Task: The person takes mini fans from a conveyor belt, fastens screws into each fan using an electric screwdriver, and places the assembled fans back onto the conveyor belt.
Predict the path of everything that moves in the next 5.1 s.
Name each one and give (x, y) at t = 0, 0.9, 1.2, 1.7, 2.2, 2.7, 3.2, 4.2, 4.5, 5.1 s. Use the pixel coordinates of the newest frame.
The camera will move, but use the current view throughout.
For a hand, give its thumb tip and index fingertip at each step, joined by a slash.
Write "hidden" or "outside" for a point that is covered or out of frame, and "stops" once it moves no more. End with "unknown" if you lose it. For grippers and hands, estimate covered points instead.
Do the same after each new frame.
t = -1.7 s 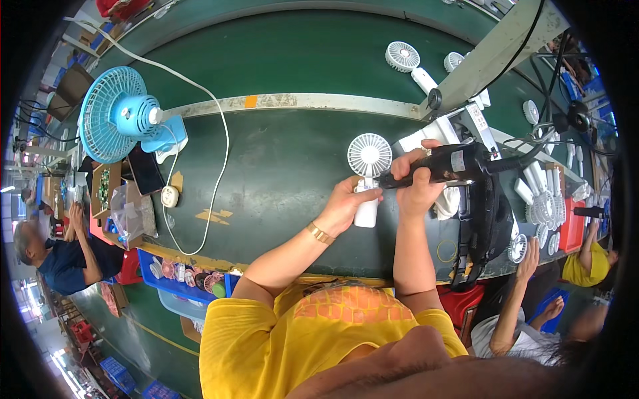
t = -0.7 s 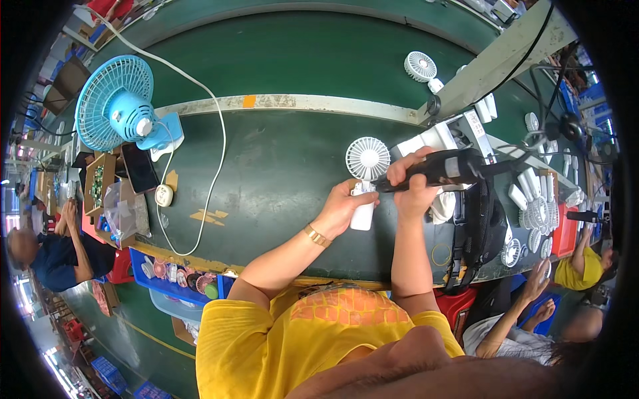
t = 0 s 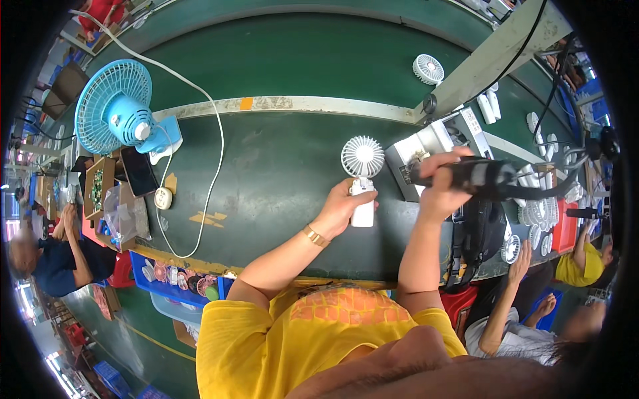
black electric screwdriver: (467, 177) (427, 171) (418, 170) (455, 152) stops
white mini fan: (362, 180) (369, 176) (368, 175) (336, 63) (400, 52) stops
left hand: (374, 195)/(371, 186) (380, 208)/(376, 195) (380, 207)/(376, 192) (360, 101)/(341, 72) (312, 330)/(306, 324) (301, 344)/(299, 346) (294, 350)/(296, 359) (292, 340)/(296, 348) (281, 340)/(285, 346) (273, 316)/(275, 313)
right hand: (440, 161)/(454, 149) (406, 179)/(412, 149) (393, 179)/(401, 151) (401, 185)/(416, 166) (392, 214)/(398, 213) (397, 213)/(401, 214) (435, 197)/(433, 201) (349, 197)/(351, 193) (314, 200)/(316, 198) (309, 203)/(310, 201)

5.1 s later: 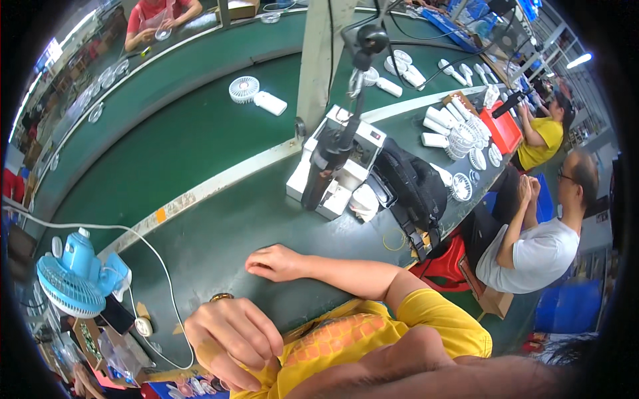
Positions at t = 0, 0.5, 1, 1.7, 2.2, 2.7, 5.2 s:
left hand: (237, 381)/(243, 377) (254, 364)/(261, 363) (250, 358)/(257, 360) (260, 356)/(267, 356) (247, 345)/(263, 345) (254, 344)/(262, 347) (266, 333)/(273, 336)

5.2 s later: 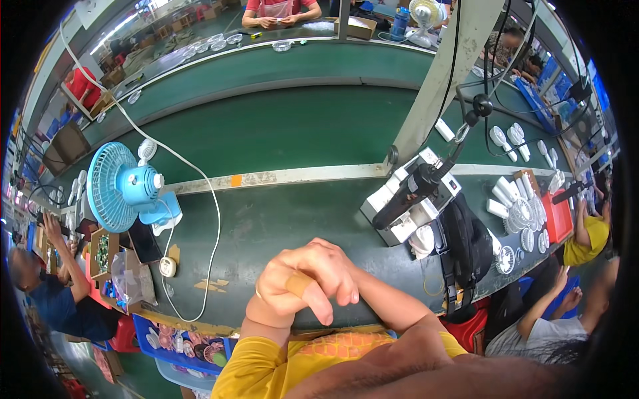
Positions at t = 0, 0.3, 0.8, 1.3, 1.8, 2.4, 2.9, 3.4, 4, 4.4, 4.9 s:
left hand: (323, 305)/(320, 314) (338, 297)/(323, 302) (331, 302)/(322, 304) (340, 312)/(325, 309) (335, 315)/(324, 312) (336, 314)/(325, 314) (335, 331)/(341, 331) (354, 364)/(356, 354) (336, 366)/(342, 356) (345, 363)/(349, 356) (370, 369)/(371, 355)

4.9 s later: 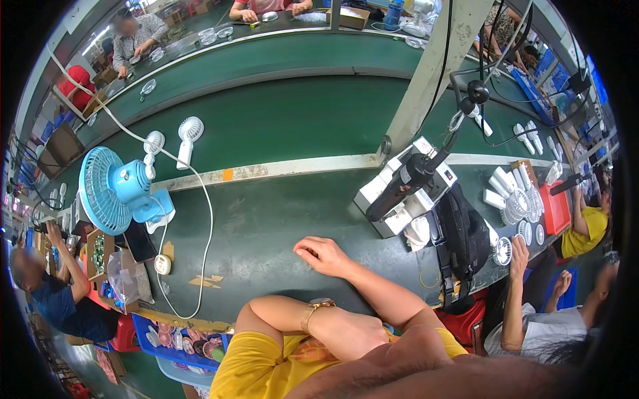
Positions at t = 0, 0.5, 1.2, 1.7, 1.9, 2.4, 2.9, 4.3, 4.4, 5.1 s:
black electric screwdriver: (402, 186) (402, 186) (402, 186) (402, 186) (402, 186) (402, 186) (402, 186) (404, 187) (417, 190) (430, 196)
white mini fan: (188, 141) (188, 141) (188, 141) (188, 141) (188, 141) (188, 141) (188, 141) (278, 129) (286, 147) (311, 193)
left hand: (365, 365)/(366, 351) (361, 362)/(363, 351) (372, 366)/(374, 352) (374, 365)/(376, 353) (366, 364)/(368, 352) (355, 360)/(361, 351) (323, 370)/(355, 359) (285, 148)/(275, 137) (306, 165)/(295, 153) unknown
right hand: (299, 253)/(298, 250) (299, 253)/(298, 250) (300, 253)/(298, 250) (300, 254)/(298, 251) (300, 253)/(298, 250) (300, 253)/(298, 250) (300, 253)/(297, 250) (366, 210)/(378, 171) (375, 208)/(394, 170) (393, 195)/(418, 178)

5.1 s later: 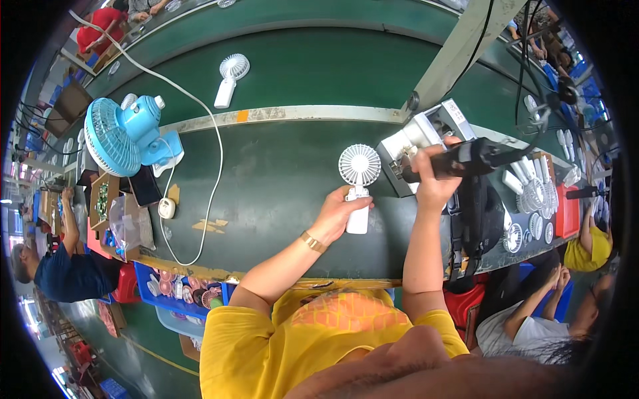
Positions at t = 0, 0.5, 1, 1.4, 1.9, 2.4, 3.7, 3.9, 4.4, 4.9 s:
black electric screwdriver: (454, 162) (450, 154) (449, 149) (436, 165) (392, 188) (461, 156) (433, 165) (457, 152) (454, 159) (432, 164)
white mini fan: (331, 132) (351, 182) (344, 179) (341, 178) (342, 179) (340, 172) (335, 159) (340, 102) (376, 68) (376, 68)
white mini fan: (231, 79) (231, 79) (231, 79) (231, 79) (231, 79) (231, 79) (231, 79) (231, 79) (327, 85) (339, 178)
right hand: (419, 153)/(446, 139) (414, 140)/(438, 130) (414, 133)/(435, 126) (398, 158)/(418, 141) (350, 187)/(363, 172) (420, 140)/(438, 132) (391, 153)/(418, 138) (418, 135)/(444, 123) (415, 142)/(439, 127) (399, 159)/(411, 141)

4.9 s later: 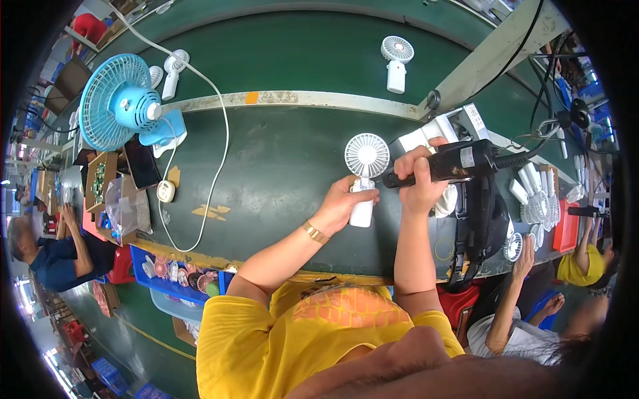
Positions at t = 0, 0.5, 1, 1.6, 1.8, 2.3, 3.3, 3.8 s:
black electric screwdriver: (446, 165) (398, 178) (471, 159) (438, 168) (432, 166) (432, 166) (464, 155) (451, 164)
white mini fan: (364, 179) (363, 179) (363, 175) (369, 175) (367, 176) (367, 175) (380, 61) (380, 61)
white mini fan: (174, 72) (174, 72) (174, 72) (174, 72) (174, 72) (174, 72) (289, 51) (367, 179)
left hand: (377, 193)/(373, 186) (371, 193)/(371, 185) (377, 197)/(373, 185) (384, 208)/(382, 196) (382, 208)/(381, 198) (381, 208)/(379, 195) (299, 81)/(291, 72) (377, 194)/(376, 186)
right hand: (418, 159)/(431, 141) (367, 176)/(379, 156) (440, 142)/(457, 135) (409, 159)/(427, 142) (400, 159)/(419, 143) (397, 157)/(418, 148) (440, 151)/(469, 126) (441, 170)/(440, 140)

